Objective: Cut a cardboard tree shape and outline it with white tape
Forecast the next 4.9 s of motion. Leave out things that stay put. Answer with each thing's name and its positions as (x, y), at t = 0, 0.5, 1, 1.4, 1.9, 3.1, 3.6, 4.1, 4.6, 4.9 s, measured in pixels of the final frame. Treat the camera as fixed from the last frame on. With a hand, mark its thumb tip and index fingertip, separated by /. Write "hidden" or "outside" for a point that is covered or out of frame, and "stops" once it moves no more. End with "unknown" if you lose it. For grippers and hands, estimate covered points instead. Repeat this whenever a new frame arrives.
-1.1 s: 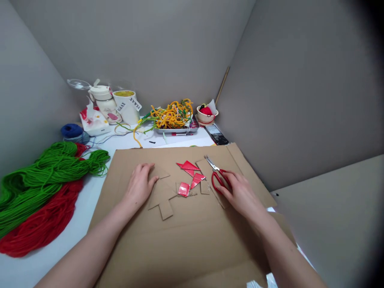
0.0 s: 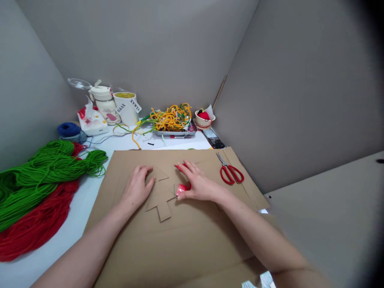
cardboard tree cutout: (160, 194) (162, 193) (162, 193) (162, 193) (162, 193) (163, 198) (163, 183) stops
red and brown cardboard scraps: (184, 184) (215, 208) (253, 250) (248, 250) (273, 280) hidden hidden hidden hidden hidden
left hand: (153, 177)/(153, 170) (153, 177)/(153, 171) (154, 177)/(153, 171) (154, 177)/(153, 171) (154, 177)/(153, 171) (154, 176)/(158, 171) (163, 177)/(163, 173) (160, 174)/(162, 169) stops
right hand: (179, 201)/(178, 166) (208, 225)/(198, 206) (267, 280)/(255, 260) (249, 257)/(249, 240) unknown

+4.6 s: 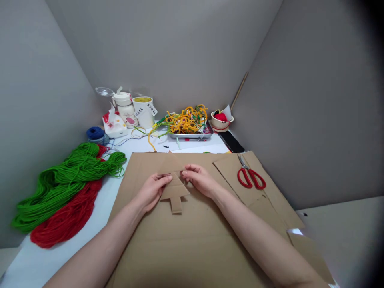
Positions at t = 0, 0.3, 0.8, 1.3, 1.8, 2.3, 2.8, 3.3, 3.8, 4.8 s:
cardboard tree cutout: (175, 184) (176, 187) (178, 192) (176, 187) (182, 201) (185, 209) (191, 204) stops
left hand: (173, 178)/(177, 173) (175, 181)/(177, 176) (177, 185)/(183, 181) (174, 180)/(176, 177) (174, 179)/(173, 178) (176, 180)/(177, 182) (175, 182)/(176, 180) (175, 182)/(177, 180) (174, 183)/(177, 182) (171, 178)/(174, 177)
right hand: (182, 172)/(181, 171) (180, 178)/(176, 175) (178, 181)/(178, 181) (186, 186)/(188, 188) (194, 191)/(194, 196) (193, 187)/(196, 190) (209, 178)/(207, 178) (216, 147)/(215, 147) (210, 151)/(211, 153) (203, 142)/(206, 147)

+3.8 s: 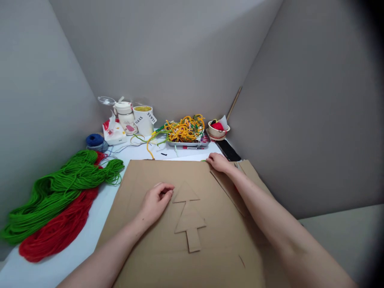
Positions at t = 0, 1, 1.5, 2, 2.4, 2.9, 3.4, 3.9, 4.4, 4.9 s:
thin roll of white tape: hidden hidden hidden (137, 125) (152, 149) (170, 171) (176, 165) (195, 163) (182, 175) (183, 175)
left hand: (172, 192)/(175, 190) (168, 186)/(172, 186) (143, 139)/(141, 136) (132, 128)/(131, 131) (144, 149)/(141, 146) (161, 174)/(161, 171) (153, 175)/(153, 165) (132, 145)/(125, 130) (177, 170)/(181, 178) (178, 171)/(182, 179)
right hand: (207, 159)/(209, 161) (201, 151)/(204, 155) (198, 180)/(201, 183) (201, 195)/(204, 199) (218, 182)/(219, 186) (208, 177)/(205, 175) (186, 165)/(185, 169) (203, 164)/(201, 167) (224, 149)/(225, 147) (218, 147)/(227, 141)

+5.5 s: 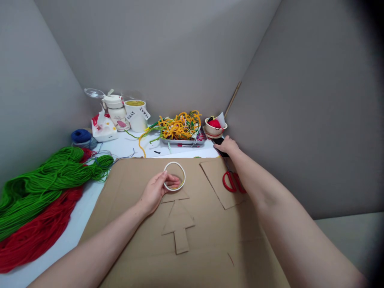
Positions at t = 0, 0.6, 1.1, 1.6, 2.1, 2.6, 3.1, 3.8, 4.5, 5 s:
thin roll of white tape: (174, 176) (174, 176) (174, 176) (174, 177) (173, 176) (178, 178) (179, 172) (180, 176) (181, 174) (186, 176)
left hand: (169, 172)/(174, 180) (168, 172)/(173, 180) (168, 172)/(173, 180) (169, 172)/(174, 179) (166, 171)/(172, 179) (168, 172)/(179, 176) (177, 183)/(179, 181) (181, 189)/(186, 187) (170, 174)/(172, 175) (174, 180)/(176, 182)
right hand: (214, 146)/(226, 139) (214, 146)/(227, 139) (214, 146)/(228, 139) (215, 145)/(226, 139) (208, 165)/(206, 163) (189, 177)/(189, 177) (191, 175)/(190, 171) (191, 177)/(190, 174) (192, 175)/(191, 173) (198, 174)/(196, 167)

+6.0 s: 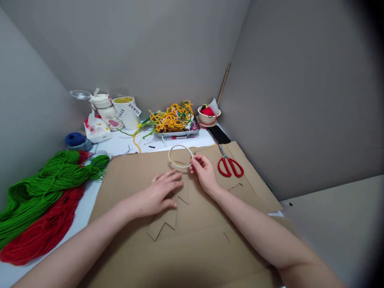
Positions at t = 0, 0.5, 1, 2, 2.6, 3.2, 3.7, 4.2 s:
thin roll of white tape: (181, 156) (174, 162) (174, 164) (175, 170) (169, 178) (164, 185) stops
left hand: (176, 199)/(185, 183) (182, 175)/(185, 169) (181, 177)/(183, 175) (184, 170)/(178, 176) unknown
right hand: (192, 159)/(192, 159) (185, 168)/(186, 165) (188, 167)/(186, 166) (191, 164)/(190, 168) (190, 176)/(190, 180) (190, 179)/(191, 183) stops

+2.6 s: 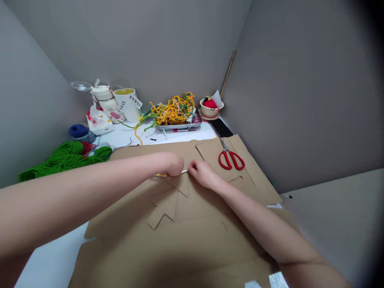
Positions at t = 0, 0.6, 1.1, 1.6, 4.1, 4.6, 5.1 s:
thin roll of white tape: (169, 169) (164, 176) (164, 176) (165, 176) hidden (162, 173) (157, 175)
right hand: (190, 168)/(190, 172) (190, 171)/(191, 175) (190, 171)/(191, 176) (190, 171)/(191, 176) (185, 183)/(180, 178) (182, 186)/(180, 178) (182, 186)/(179, 180)

